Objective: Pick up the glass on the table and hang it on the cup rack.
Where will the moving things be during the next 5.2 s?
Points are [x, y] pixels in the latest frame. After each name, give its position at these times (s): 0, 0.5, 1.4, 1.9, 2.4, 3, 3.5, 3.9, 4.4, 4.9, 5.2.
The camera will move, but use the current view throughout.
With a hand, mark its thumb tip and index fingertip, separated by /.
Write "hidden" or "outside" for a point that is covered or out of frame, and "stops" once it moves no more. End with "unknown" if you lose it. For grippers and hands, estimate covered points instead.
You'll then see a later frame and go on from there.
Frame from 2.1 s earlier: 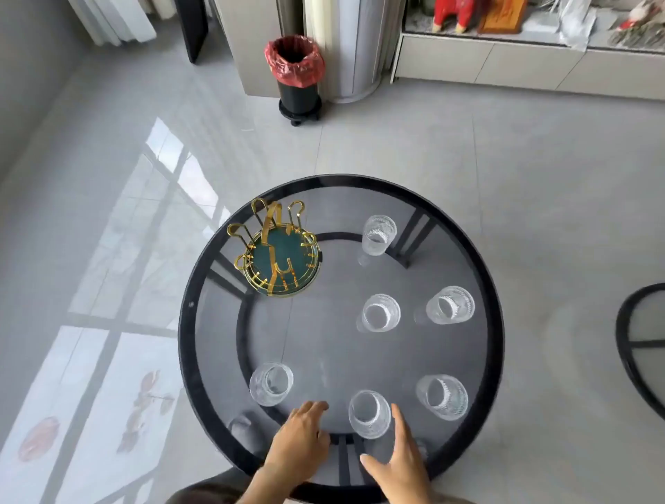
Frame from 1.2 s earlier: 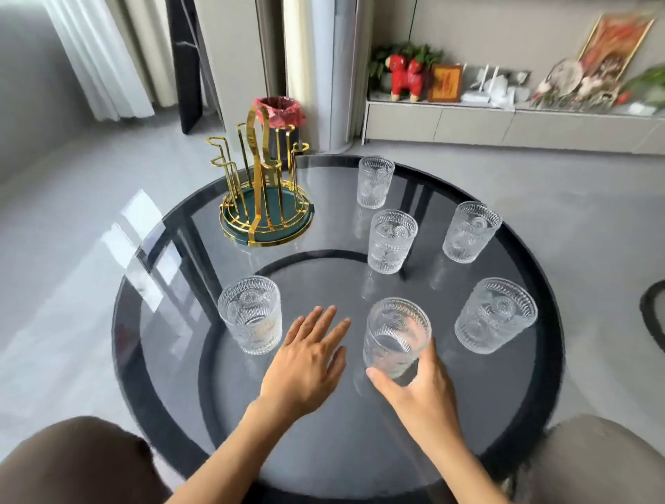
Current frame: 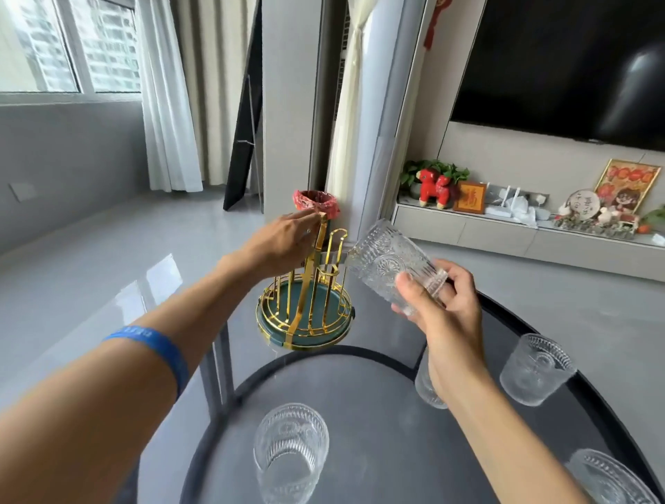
clear ribbed glass: [397, 266] [335, 269] [329, 295] stops
clear ribbed glass: [291, 453] [291, 453] [291, 453] [356, 387] [415, 257] [363, 268] [363, 278] stops
clear ribbed glass: [429, 382] [429, 382] [429, 382] [429, 382] [429, 382] [429, 382] [429, 382] [429, 382] [473, 339] [418, 252] [398, 197]
left hand: [309, 232]/[315, 214] [293, 238]/[319, 210] [315, 499]/[324, 378] [384, 436]/[365, 349] [331, 236]/[327, 220] [323, 229]/[323, 212] [381, 290]/[372, 246] [492, 391]/[454, 317] [493, 325]/[449, 291] [388, 228]/[371, 209] [327, 228]/[328, 217]
right hand: [398, 279]/[423, 261] [317, 261]/[336, 238] [355, 367]/[360, 349] [381, 374]/[348, 378] [412, 233]/[430, 233] [348, 274]/[355, 243] [460, 314]/[472, 288] [548, 420]/[555, 395] [517, 341]/[482, 340] [423, 222]/[422, 235] [379, 184]/[418, 166]

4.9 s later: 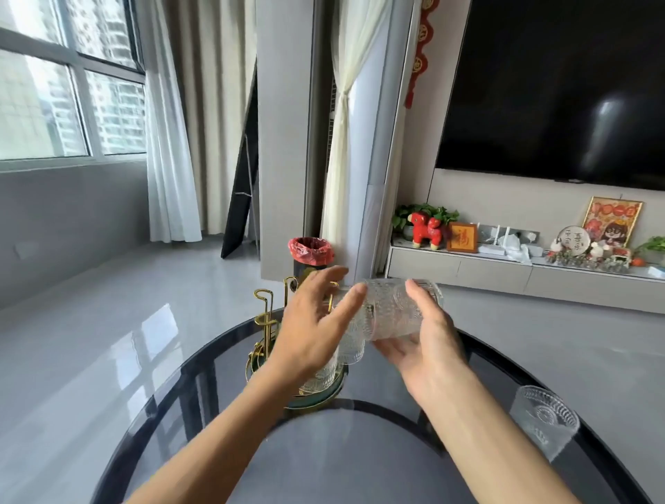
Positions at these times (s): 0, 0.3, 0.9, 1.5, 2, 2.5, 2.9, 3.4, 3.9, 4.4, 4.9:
clear ribbed glass: [400, 308] [378, 253] [336, 277] [329, 296] [332, 289] stops
clear ribbed glass: outside outside outside outside outside outside outside [337, 364] [255, 290] [260, 316] [261, 340]
left hand: [365, 289]/[351, 269] [311, 285]/[313, 273] [299, 280]/[312, 275] [306, 279]/[315, 276] [350, 352]/[352, 305] outside outside/[525, 465] [370, 419]/[328, 351] [284, 322]/[248, 277] [282, 344]/[252, 301] [282, 366]/[251, 328]
right hand: [400, 281]/[403, 291] [358, 243]/[395, 224] [318, 287]/[331, 255] [333, 299]/[329, 283] [397, 363]/[392, 338] [576, 490]/[547, 464] [595, 447]/[582, 419] [359, 344]/[360, 332] [325, 299]/[300, 258] [331, 308]/[296, 271] [324, 304]/[302, 284]

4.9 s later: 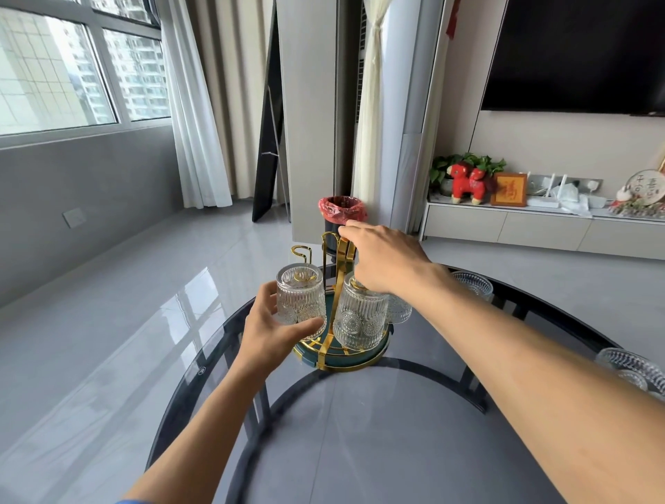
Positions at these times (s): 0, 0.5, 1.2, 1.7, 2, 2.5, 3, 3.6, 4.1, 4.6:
clear ribbed glass: [632, 372] [632, 372] [552, 386] [352, 282] [274, 209] [291, 235] [295, 254] stops
clear ribbed glass: [472, 288] [472, 288] [472, 288] [472, 288] [472, 288] [472, 288] [472, 288] [472, 288] [472, 288] [476, 302]
left hand: [326, 325]/[290, 287] [409, 356]/[381, 290] [523, 408]/[461, 343] [341, 273]/[315, 259] [285, 205]/[244, 176] [308, 244]/[286, 206] [301, 265]/[297, 240] [304, 267]/[308, 232] [478, 337]/[450, 293] [498, 317]/[465, 287]
right hand: [369, 259]/[343, 238] [513, 381]/[502, 330] [554, 371]/[551, 368] [392, 286]/[381, 285] [368, 239]/[355, 207] [366, 253]/[335, 232] [367, 255]/[334, 210] [425, 291]/[430, 248] [521, 363]/[529, 316] [516, 352]/[512, 330]

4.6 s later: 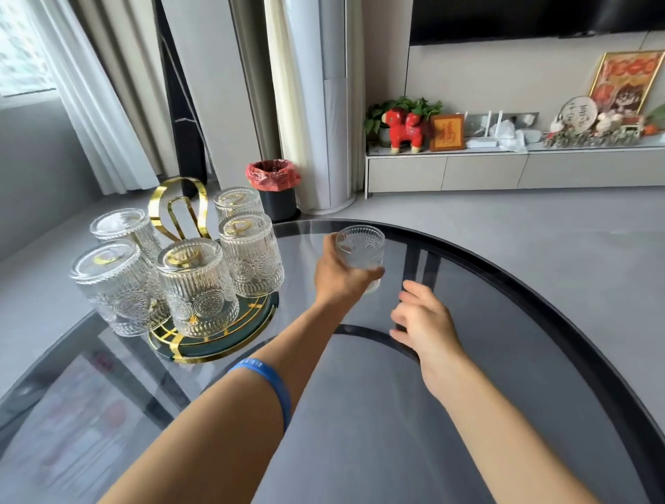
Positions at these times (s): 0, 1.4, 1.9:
clear ribbed glass: [361, 257] [103, 122] [164, 183]
left hand: [385, 270]/[351, 241] [127, 125]/[81, 98] [178, 191]/[159, 163]
right hand: [397, 307]/[400, 283] [143, 212]/[142, 182] [161, 216]/[141, 182]

